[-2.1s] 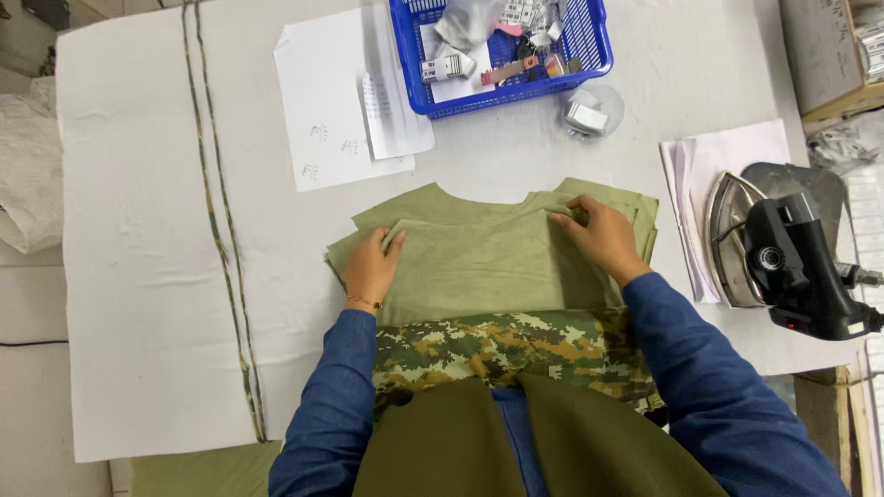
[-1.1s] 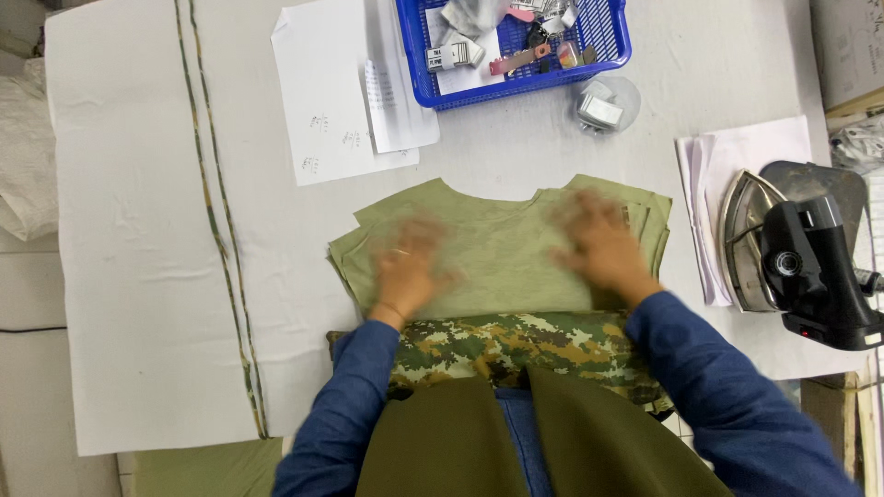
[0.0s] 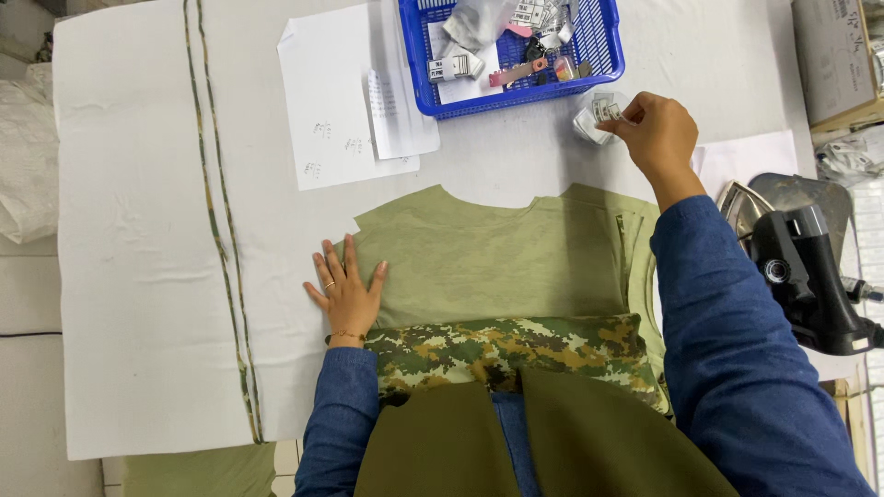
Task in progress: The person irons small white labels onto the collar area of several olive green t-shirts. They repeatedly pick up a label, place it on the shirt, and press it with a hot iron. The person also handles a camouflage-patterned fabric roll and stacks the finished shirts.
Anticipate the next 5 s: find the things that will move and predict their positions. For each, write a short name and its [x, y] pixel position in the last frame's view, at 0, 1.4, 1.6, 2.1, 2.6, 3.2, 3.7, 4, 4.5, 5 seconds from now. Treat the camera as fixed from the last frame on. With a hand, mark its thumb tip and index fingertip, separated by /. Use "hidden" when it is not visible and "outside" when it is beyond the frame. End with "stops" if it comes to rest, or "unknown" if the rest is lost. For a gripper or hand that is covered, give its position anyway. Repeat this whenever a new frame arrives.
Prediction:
black steam iron: [804, 272] [804, 272] [804, 272] [804, 272] [804, 272] [804, 272] [739, 259] [493, 255] [712, 251] [785, 263]
small white label: [606, 110] [479, 260] stops
left hand: [384, 265]/[347, 238] [464, 262]/[417, 225] [467, 267]/[416, 224] [468, 268]/[416, 225] [469, 270]/[417, 225] [444, 262]/[406, 228] [350, 269]/[326, 248] [346, 270]/[327, 248] [346, 271]/[324, 252] [420, 317]/[421, 313]
right hand: [608, 128]/[626, 122] [494, 266]/[517, 252] [494, 265]/[518, 251] [493, 261]/[520, 249] [496, 265]/[521, 251] [557, 254]/[569, 233] [712, 229]/[750, 205] [441, 294]/[444, 253] [675, 217]/[705, 203] [540, 364]/[542, 342]

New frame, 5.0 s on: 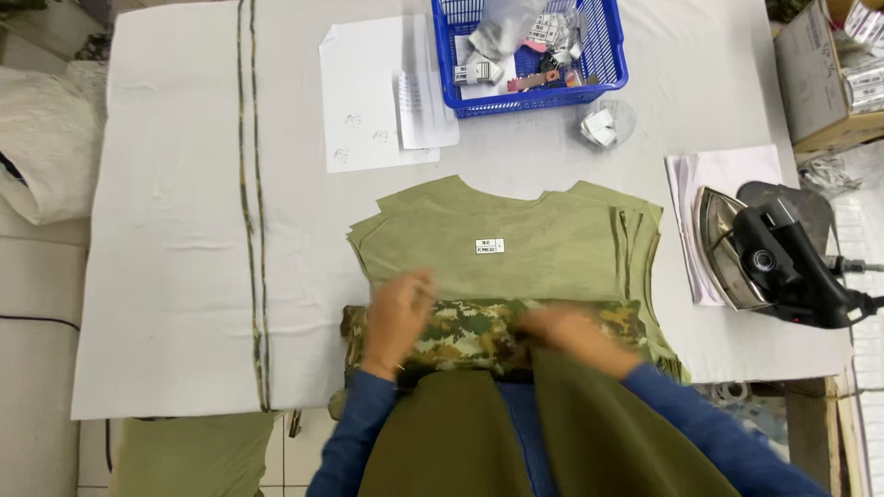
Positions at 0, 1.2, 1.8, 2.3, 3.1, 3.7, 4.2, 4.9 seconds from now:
small white label: hidden hidden hidden hidden [602, 117] [500, 255] [482, 262] [483, 253]
olive green shirt panel: [483, 331] [490, 257] [486, 257] [488, 255] [482, 262] stops
left hand: [432, 284]/[432, 283] [408, 219]/[394, 218] [394, 220]/[384, 223] [429, 246]/[415, 207] [421, 231]/[398, 202] [502, 304]/[494, 296] [492, 303]/[479, 293] [470, 250]/[424, 221]
right hand: [539, 344]/[542, 329] [579, 222]/[588, 214] [574, 207]/[584, 202] [541, 227]/[556, 193] [601, 123]/[606, 116] [506, 258]/[502, 249] [502, 260]/[514, 251] [497, 255]/[518, 247]

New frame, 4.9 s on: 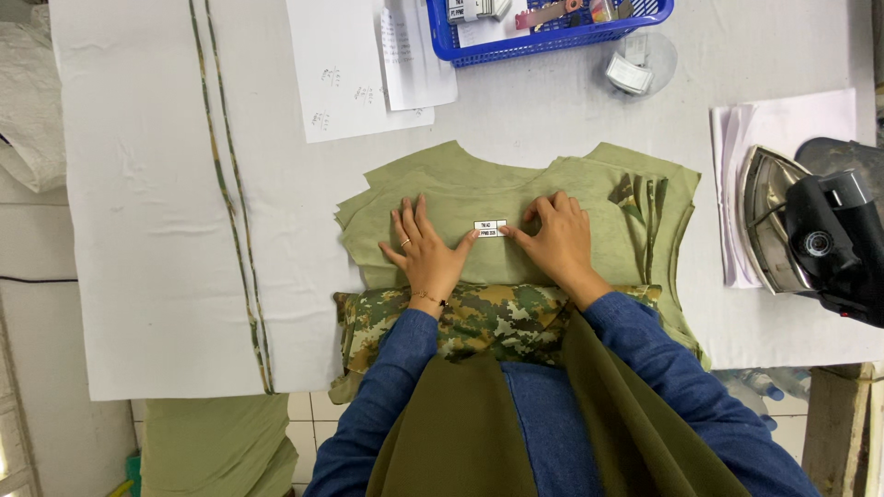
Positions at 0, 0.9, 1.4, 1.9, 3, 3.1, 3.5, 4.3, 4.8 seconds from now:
black steam iron: [820, 235] [820, 235] [668, 216] [560, 217] [844, 243] stops
olive green shirt panel: hidden hidden hidden hidden [493, 333] [498, 338] [479, 335] [489, 241] [493, 236]
left hand: [475, 231]/[421, 199] [425, 227]/[391, 202] [331, 236]/[322, 215] [323, 238]/[301, 223] [478, 343]/[481, 328] [464, 343]/[468, 332] [441, 350]/[446, 333] [411, 201]/[397, 207] [397, 199]/[378, 192]
right hand: [506, 233]/[531, 224] [749, 225]/[758, 197] [629, 221]/[650, 201] [503, 241]/[526, 204] [495, 362]/[509, 343] [535, 326]/[536, 318] [517, 332]/[504, 328] [579, 192]/[590, 188] [575, 172]/[588, 152]

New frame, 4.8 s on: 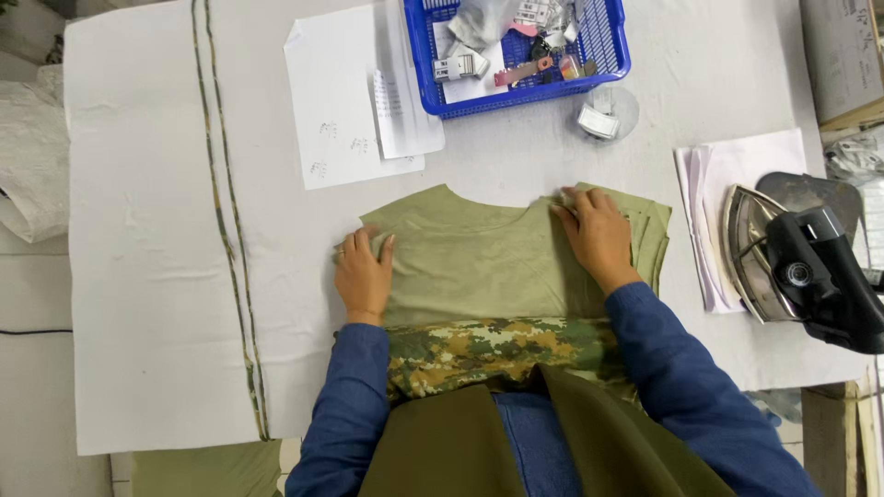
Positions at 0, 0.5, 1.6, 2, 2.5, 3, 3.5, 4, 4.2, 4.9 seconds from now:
small white label: hidden hidden hidden [597, 112] [613, 101] [512, 241] [483, 262] stops
left hand: [392, 239]/[373, 233] [419, 249]/[388, 227] [535, 343]/[531, 312] [544, 339]/[519, 312] [543, 338]/[521, 313] [543, 339]/[523, 312] [466, 281]/[433, 257] [464, 273]/[415, 239] stops
right hand: [556, 210]/[566, 191] [564, 238]/[589, 195] [601, 116]/[600, 124] [609, 114]/[608, 110] [617, 107]/[623, 100] [511, 248]/[510, 226] [498, 266]/[520, 247] [489, 269]/[517, 252] stops

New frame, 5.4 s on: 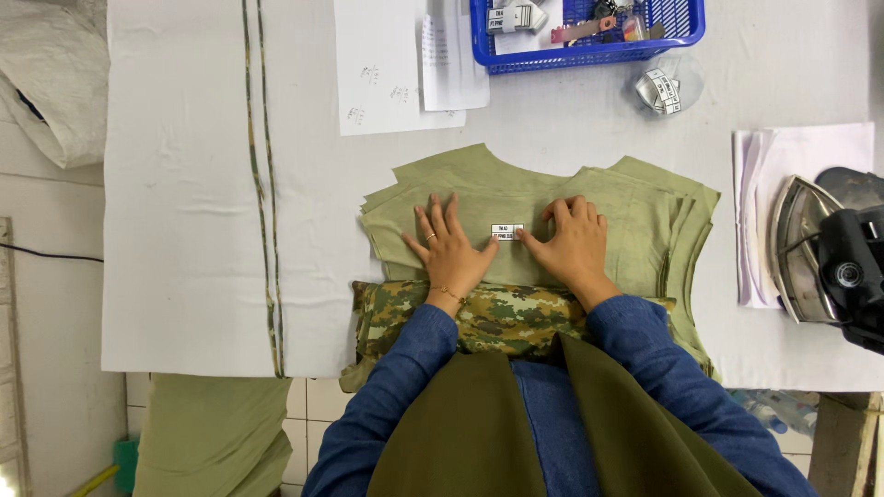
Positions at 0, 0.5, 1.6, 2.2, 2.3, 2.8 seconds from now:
black steam iron: [836, 262] [844, 263] [791, 236] outside stops
olive green shirt panel: hidden hidden hidden [505, 330] [522, 340] [520, 345]
left hand: [496, 240]/[453, 198] [394, 220]/[372, 203] [351, 217]/[348, 208] [479, 307]/[477, 290] [526, 348]/[515, 319] [482, 340]/[475, 343]
right hand: [523, 237]/[550, 222] [852, 211]/outside [758, 185]/[784, 180] [526, 337]/[533, 327] [531, 331]/[537, 334] [573, 351]/[577, 345]

